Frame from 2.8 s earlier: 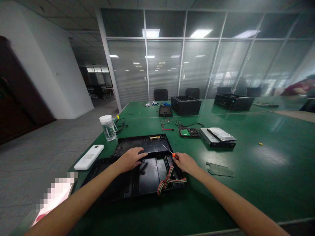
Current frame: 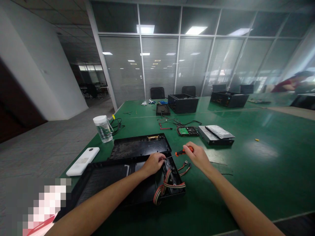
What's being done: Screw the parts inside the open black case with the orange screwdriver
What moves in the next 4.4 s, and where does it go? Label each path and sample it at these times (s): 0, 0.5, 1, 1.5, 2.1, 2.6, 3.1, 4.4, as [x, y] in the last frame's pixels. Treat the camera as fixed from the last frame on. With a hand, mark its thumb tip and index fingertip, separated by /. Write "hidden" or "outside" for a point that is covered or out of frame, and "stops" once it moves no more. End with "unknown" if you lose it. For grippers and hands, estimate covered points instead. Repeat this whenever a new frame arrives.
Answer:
orange-handled screwdriver: [177, 154] [169, 149] [172, 150] [191, 134] [177, 218] [188, 203] hidden [183, 150]
black case half with ribbon cable: [128, 184] [128, 184] [128, 184] [128, 184] [129, 186] [137, 186] [129, 147] [129, 150]
black case half with brass part: [140, 146] [140, 146] [140, 146] [140, 146] [142, 146] [138, 141] [128, 183] [135, 183]
left hand: [163, 161]/[167, 161] [163, 161]/[166, 161] [163, 161]/[165, 162] [159, 163]/[159, 164] [148, 152]/[143, 153] [141, 151]/[142, 149] [133, 217]/[134, 218] [158, 173]/[159, 175]
right hand: [184, 147]/[185, 152] [166, 138]/[172, 140] [172, 142]/[182, 147] [193, 144]/[191, 143] [184, 216]/[173, 199] [196, 204]/[190, 200] [171, 155]/[166, 149] [180, 152]/[183, 158]

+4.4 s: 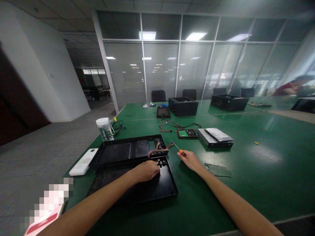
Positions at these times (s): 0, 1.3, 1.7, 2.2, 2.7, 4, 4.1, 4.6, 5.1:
orange-handled screwdriver: [181, 151] [183, 143] [185, 155] [177, 155] [167, 151] [152, 187] [152, 184] [148, 191] [153, 190]
left hand: [157, 173]/[157, 175] [165, 162]/[165, 165] [164, 164]/[166, 161] [164, 164]/[166, 157] [164, 164]/[165, 162] [164, 163]/[164, 166] [164, 164]/[165, 167] [165, 164]/[167, 166] [164, 176]/[162, 174]
right hand: [178, 154]/[181, 159] [185, 151]/[186, 148] [191, 144]/[190, 148] [182, 148]/[182, 151] [164, 144]/[169, 144] [159, 193]/[148, 182] [159, 193]/[152, 189] [147, 207]/[147, 191] [154, 200]/[154, 188]

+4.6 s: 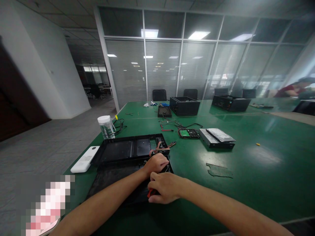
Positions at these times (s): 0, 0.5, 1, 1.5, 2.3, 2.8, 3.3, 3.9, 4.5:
orange-handled screwdriver: [151, 190] [158, 189] [199, 187] [205, 186] [192, 164] [186, 152] [183, 155] [184, 156] [181, 158]
black case half with ribbon cable: [131, 149] [131, 149] [131, 148] [129, 149] [131, 189] [130, 183] [129, 183] [130, 182] [126, 184]
black case half with brass part: [133, 182] [133, 182] [134, 185] [137, 175] [139, 148] stops
left hand: [168, 163]/[170, 165] [166, 175]/[165, 173] [142, 159]/[138, 158] [145, 159]/[142, 157] [141, 225]/[139, 213] [141, 161]/[143, 157] [150, 163]/[150, 163] [146, 159]/[148, 159] [163, 159]/[166, 158]
right hand: [150, 206]/[150, 190] [159, 199]/[158, 187] [174, 208]/[175, 203] [172, 186]/[176, 183] [198, 146]/[198, 145] [192, 142]/[193, 143] [190, 145]/[190, 147] [191, 145]/[191, 148] [187, 148]/[188, 151]

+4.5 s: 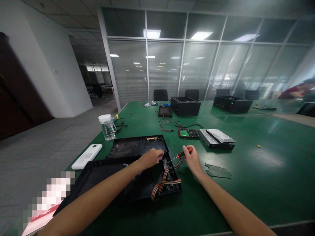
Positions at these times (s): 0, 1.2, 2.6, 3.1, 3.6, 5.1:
orange-handled screwdriver: [178, 157] [173, 152] [160, 150] [165, 149] [191, 140] hidden
black case half with brass part: [138, 147] [138, 147] [138, 147] [138, 147] [138, 147] [125, 182]
left hand: [161, 158]/[164, 157] [160, 160]/[162, 160] [158, 161]/[160, 162] [158, 161]/[160, 161] [151, 163]/[152, 162] [135, 219]/[134, 216]
right hand: [185, 147]/[186, 150] [179, 148]/[181, 148] [156, 142]/[162, 139] [167, 142]/[175, 146] [186, 147]/[187, 147] unknown

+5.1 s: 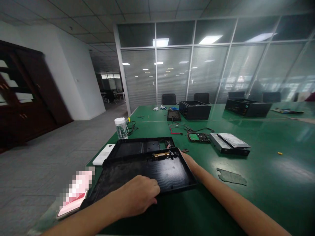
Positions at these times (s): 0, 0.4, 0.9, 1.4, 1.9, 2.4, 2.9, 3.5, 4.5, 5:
orange-handled screwdriver: hidden [193, 158] [190, 160] [191, 157] [193, 155] [194, 146] [187, 156] [185, 156] [175, 150] [176, 150]
left hand: [155, 203]/[154, 201] [157, 202]/[154, 195] [165, 166]/[163, 168] [172, 166]/[170, 166] [175, 161]/[175, 163] [174, 163]/[175, 165] [172, 163]/[173, 158] stops

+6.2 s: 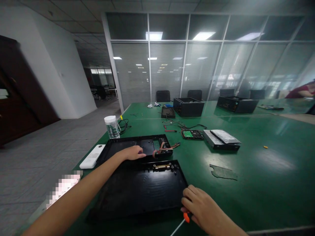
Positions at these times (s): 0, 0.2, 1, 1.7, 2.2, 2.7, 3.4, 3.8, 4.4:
orange-handled screwdriver: [186, 217] [198, 226] [173, 154] [181, 152] [177, 155] [178, 155] [188, 148] stops
black case half with ribbon cable: [135, 147] [136, 148] [133, 188] [138, 178] [135, 178] [134, 178] [132, 177] stops
black case half with brass part: [141, 190] [152, 193] [144, 147] stops
left hand: [146, 157]/[144, 154] [143, 162]/[143, 158] [144, 221]/[146, 220] [146, 159]/[146, 154] [146, 160]/[148, 159] [148, 158]/[149, 159] [166, 155]/[165, 156] [166, 156]/[169, 155] [167, 158]/[169, 159]
right hand: [190, 212]/[184, 210] [204, 219]/[197, 218] [176, 154]/[174, 149] [179, 154]/[181, 160] [176, 157]/[177, 162] [176, 157]/[178, 163] [184, 149]/[185, 155] [185, 149]/[186, 155] [186, 149]/[187, 152]

